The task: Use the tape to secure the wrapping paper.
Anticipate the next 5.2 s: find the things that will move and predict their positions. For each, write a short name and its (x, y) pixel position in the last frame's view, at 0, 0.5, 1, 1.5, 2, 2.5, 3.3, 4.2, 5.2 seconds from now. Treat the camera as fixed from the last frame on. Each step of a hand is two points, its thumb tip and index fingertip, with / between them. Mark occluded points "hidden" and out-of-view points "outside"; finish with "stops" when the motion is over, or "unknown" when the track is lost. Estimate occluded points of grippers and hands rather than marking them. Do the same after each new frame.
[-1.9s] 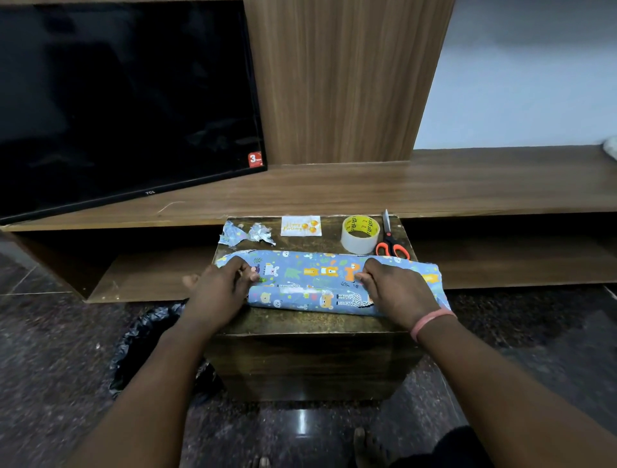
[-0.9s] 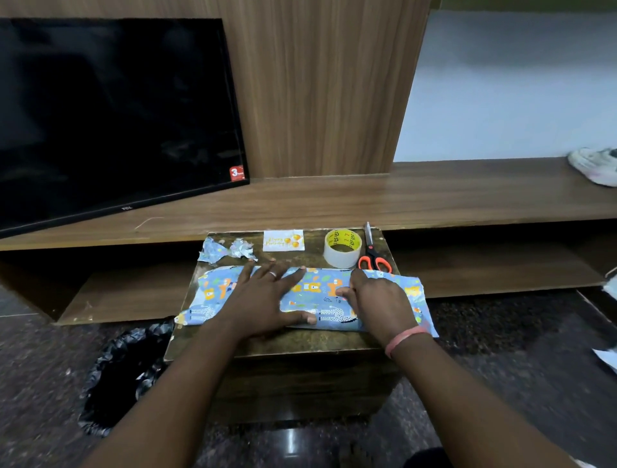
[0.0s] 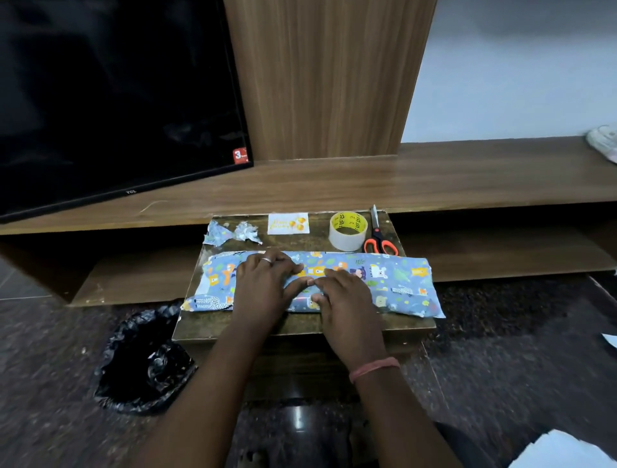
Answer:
left hand: (309, 277)/(297, 271) (304, 270)/(295, 274) (301, 269)/(298, 274) (305, 297)/(301, 272) (302, 292)/(300, 274) (298, 290)/(297, 256) (295, 296)/(295, 292) (302, 307)/(299, 299) (282, 304)/(285, 294)
right hand: (319, 295)/(318, 286) (329, 278)/(326, 271) (330, 267)/(329, 270) (329, 266)/(326, 269) (315, 283)/(318, 269) (328, 285)/(323, 260) (317, 333)/(327, 327) (332, 307)/(326, 301) (340, 312)/(338, 310)

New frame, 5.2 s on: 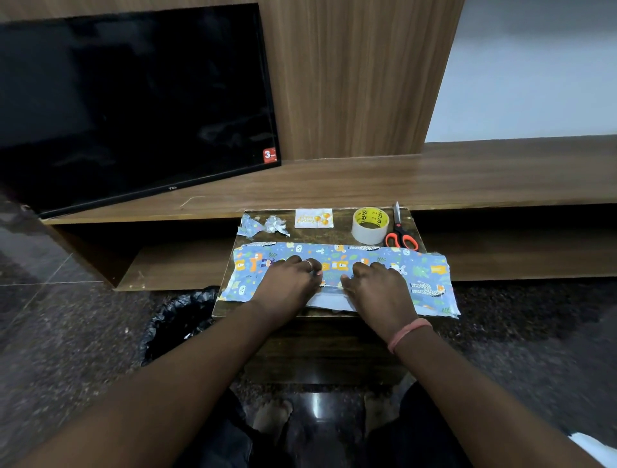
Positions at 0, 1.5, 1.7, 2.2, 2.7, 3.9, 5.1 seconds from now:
left hand: (308, 289)/(310, 279) (319, 272)/(307, 277) (309, 279)/(311, 281) (303, 281)/(313, 271) (289, 282)/(305, 271) (249, 292)/(260, 277) (264, 296)/(245, 284)
right hand: (361, 297)/(359, 295) (377, 295)/(368, 291) (392, 307)/(384, 299) (389, 283)/(385, 283) (398, 272)/(391, 281) (392, 279)/(386, 278) (391, 280)/(385, 278)

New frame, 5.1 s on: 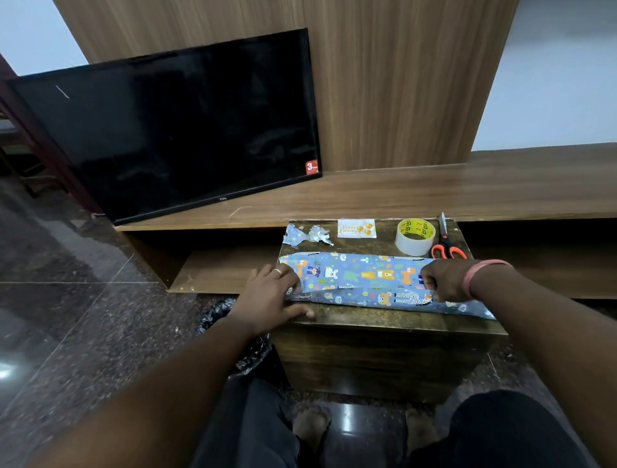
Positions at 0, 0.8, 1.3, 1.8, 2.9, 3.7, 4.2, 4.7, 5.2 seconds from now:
orange and black scissors: (445, 241) (445, 241) (445, 241) (445, 241) (445, 241) (445, 241) (442, 240) (444, 211) (383, 248)
left hand: (312, 304)/(294, 291) (282, 281)/(277, 255) (294, 292)/(299, 287) (315, 284)/(321, 268) (351, 286)/(353, 289) (351, 281)/(363, 247) (353, 274)/(364, 243) (352, 275)/(365, 243) (354, 275)/(361, 227)
right hand: (439, 294)/(434, 291) (441, 295)/(434, 292) (438, 293)/(435, 293) (440, 291)/(435, 290) (468, 303)/(466, 291) (391, 277)/(393, 257) (453, 224)/(450, 227) (437, 198)/(443, 199) (368, 230)/(370, 227)

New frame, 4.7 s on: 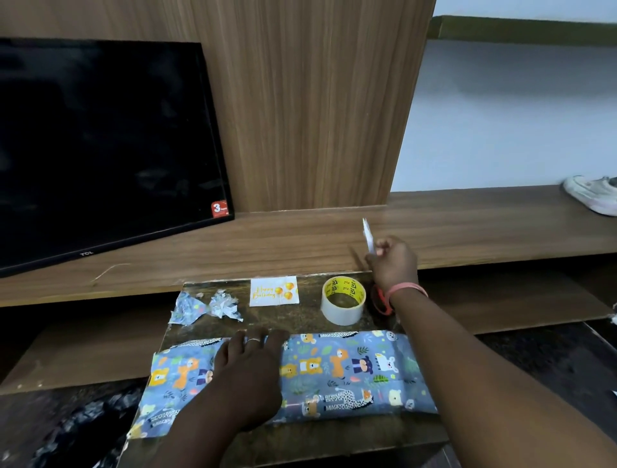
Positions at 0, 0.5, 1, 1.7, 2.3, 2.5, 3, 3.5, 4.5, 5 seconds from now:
gift in blue animal-print wrapping paper: (294, 377) (298, 379) (306, 374) (310, 373) (310, 372) (310, 372) (308, 372) stops
orange and black scissors: (375, 267) (306, 332) (303, 339) (298, 348) (302, 347) (302, 347) (298, 347) (305, 346) (377, 277) (375, 300)
small piece of clear tape: hidden hidden hidden hidden hidden (289, 291) (286, 289) (304, 264) (418, 226) (407, 247)
left hand: (266, 374)/(283, 320) (268, 376)/(276, 302) (279, 378)/(302, 308) (277, 380)/(297, 331) (278, 376)/(295, 320) (277, 375)/(295, 321) (277, 379)/(295, 320) (279, 376)/(296, 317) (280, 383)/(296, 312) (281, 377)/(300, 321)
right hand: (366, 253)/(373, 253) (286, 308)/(287, 303) (301, 308)/(289, 304) (269, 302)/(281, 283) (291, 285)/(287, 301) (294, 284)/(286, 298) (292, 285)/(287, 297) (303, 288)/(296, 266) (376, 273)/(420, 231) (377, 290)/(409, 244)

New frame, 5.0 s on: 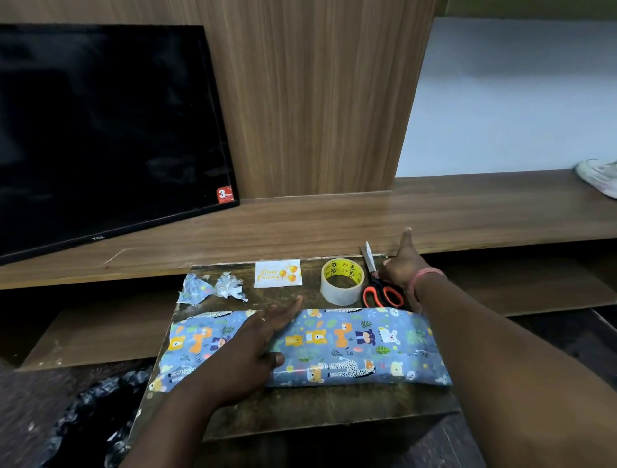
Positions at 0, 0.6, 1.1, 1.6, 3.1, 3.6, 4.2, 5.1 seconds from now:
small piece of clear tape: (409, 230) (372, 253) (369, 269) (348, 305) (308, 346) (308, 354) stops
left hand: (283, 353)/(301, 299) (277, 356)/(303, 312) (282, 366)/(315, 347) (311, 362)/(320, 356) (294, 358)/(306, 328) (296, 358)/(303, 327) (298, 358)/(304, 326) (290, 371)/(309, 342)
right hand: (378, 272)/(411, 227) (342, 344)/(375, 252) (348, 347)/(368, 266) (347, 324)/(341, 307) (317, 362)/(314, 359) (309, 361)/(311, 315) (317, 363)/(317, 367) (314, 364)/(313, 370)

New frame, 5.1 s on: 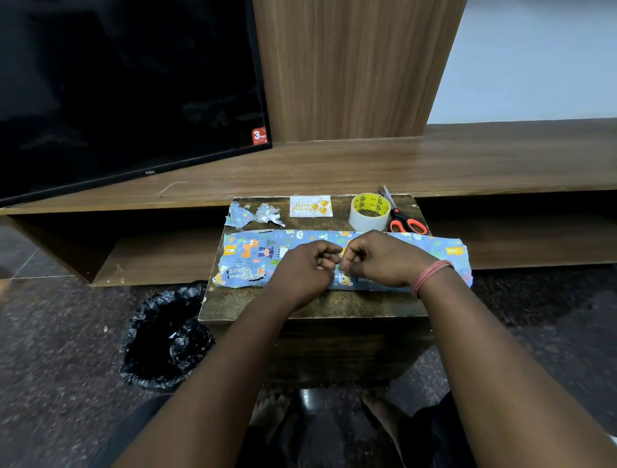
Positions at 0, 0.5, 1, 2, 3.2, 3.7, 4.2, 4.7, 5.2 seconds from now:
left hand: (325, 274)/(341, 254) (326, 276)/(344, 256) (326, 275)/(339, 253) (327, 274)/(339, 254) (334, 252)/(329, 235) (322, 298)/(308, 230) (307, 270)/(290, 239) (239, 240)/(228, 261) (259, 261)/(261, 268)
right hand: (346, 268)/(344, 273) (343, 263)/(346, 270) (344, 269)/(343, 276) (345, 271)/(350, 251) (355, 270)/(355, 253) (368, 290)/(362, 232) (376, 271)/(366, 239) (397, 235)/(408, 223) (430, 242)/(445, 252)

